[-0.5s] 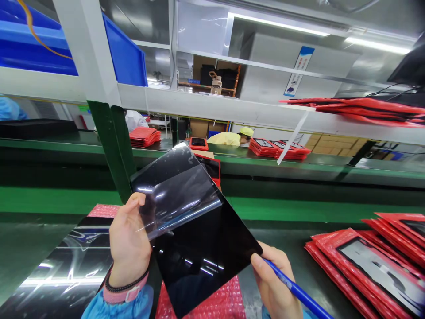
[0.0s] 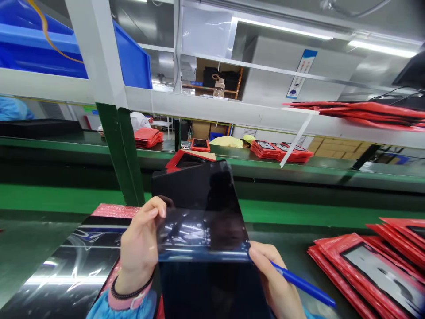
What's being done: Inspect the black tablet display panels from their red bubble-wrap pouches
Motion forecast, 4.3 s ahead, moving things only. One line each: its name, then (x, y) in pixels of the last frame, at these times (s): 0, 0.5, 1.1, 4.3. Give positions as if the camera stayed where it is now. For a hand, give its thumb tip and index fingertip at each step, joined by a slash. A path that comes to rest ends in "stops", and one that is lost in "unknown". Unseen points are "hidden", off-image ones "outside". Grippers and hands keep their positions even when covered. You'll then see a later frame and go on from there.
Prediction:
black tablet display panel with clear protective film: (203, 246) (214, 257) (229, 269) (246, 268)
blue pen: (302, 284) (301, 290) (302, 290) (346, 286)
left hand: (159, 208)/(160, 217) (171, 219)/(178, 232) (196, 239)/(195, 253) (211, 258)/(216, 274)
right hand: (254, 248)/(244, 247) (259, 259)/(251, 246) (270, 251)/(274, 230) (290, 261)/(306, 285)

